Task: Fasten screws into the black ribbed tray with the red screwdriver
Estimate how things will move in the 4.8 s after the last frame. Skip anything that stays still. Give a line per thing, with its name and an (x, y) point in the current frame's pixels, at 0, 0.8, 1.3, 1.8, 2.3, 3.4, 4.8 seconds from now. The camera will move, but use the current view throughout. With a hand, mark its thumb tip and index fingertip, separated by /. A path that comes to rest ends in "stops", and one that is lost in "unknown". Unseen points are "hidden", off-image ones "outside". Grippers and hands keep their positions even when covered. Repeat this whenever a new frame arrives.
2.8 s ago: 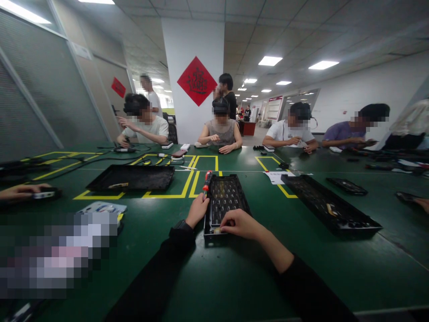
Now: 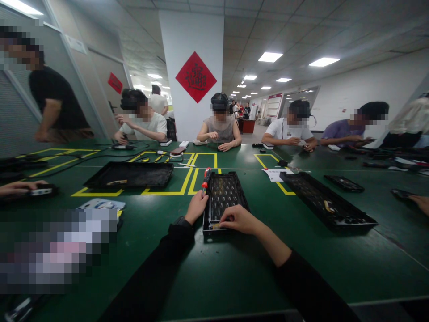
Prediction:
right hand: (220, 227)/(220, 225) (221, 227)/(222, 226) (223, 209)/(222, 211) (217, 206)/(217, 204) (214, 223)/(214, 224) stops

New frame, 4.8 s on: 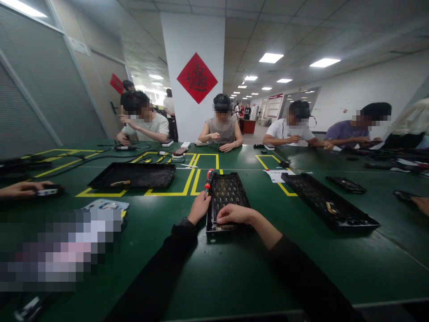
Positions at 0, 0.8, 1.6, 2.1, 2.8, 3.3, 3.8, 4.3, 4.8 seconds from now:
red and black screwdriver: (208, 183) (207, 183) (223, 186) (232, 182) (232, 189) stops
left hand: (209, 196)/(206, 200) (209, 196)/(206, 200) (215, 202)/(214, 203) (220, 205)/(222, 208) (220, 219)/(222, 220) (221, 220)/(221, 220) (221, 221)/(220, 219) (218, 226)/(219, 221) (220, 221)/(220, 219)
right hand: (218, 224)/(218, 225) (217, 225)/(217, 225) (215, 194)/(213, 192) (231, 186)/(225, 187) (228, 198)/(224, 194) stops

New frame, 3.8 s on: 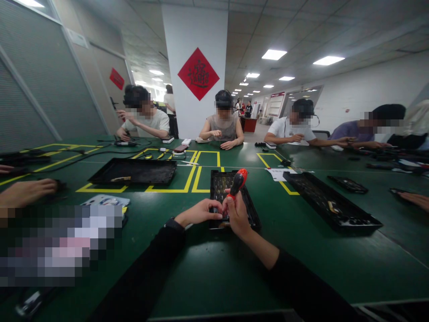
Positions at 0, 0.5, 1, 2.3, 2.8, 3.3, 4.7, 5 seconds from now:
red and black screwdriver: (235, 189) (237, 188) (236, 188) (235, 188) (233, 188) (227, 187) stops
right hand: (230, 198)/(227, 192) (231, 197)/(228, 191) (231, 198)/(228, 192) (230, 198)/(227, 192) (228, 200)/(225, 192) (224, 200)/(221, 195) (219, 203)/(216, 202) (220, 204)/(224, 193)

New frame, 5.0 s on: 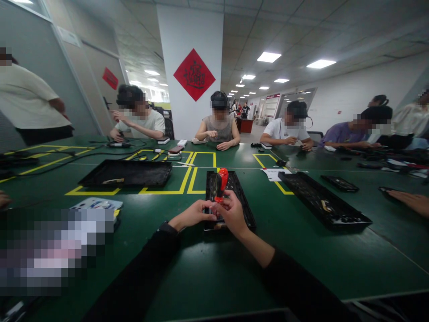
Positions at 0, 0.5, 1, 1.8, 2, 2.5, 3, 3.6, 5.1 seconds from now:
left hand: (218, 219)/(219, 216) (215, 217)/(217, 203) (214, 203)/(214, 193) (209, 194)/(208, 188) stops
right hand: (214, 205)/(219, 194) (220, 200)/(218, 196) (223, 199)/(223, 192) (219, 201)/(221, 194) (220, 200)/(220, 194) (224, 198)/(221, 193) (219, 202)/(219, 194) (223, 198)/(220, 194) (221, 199)/(218, 192)

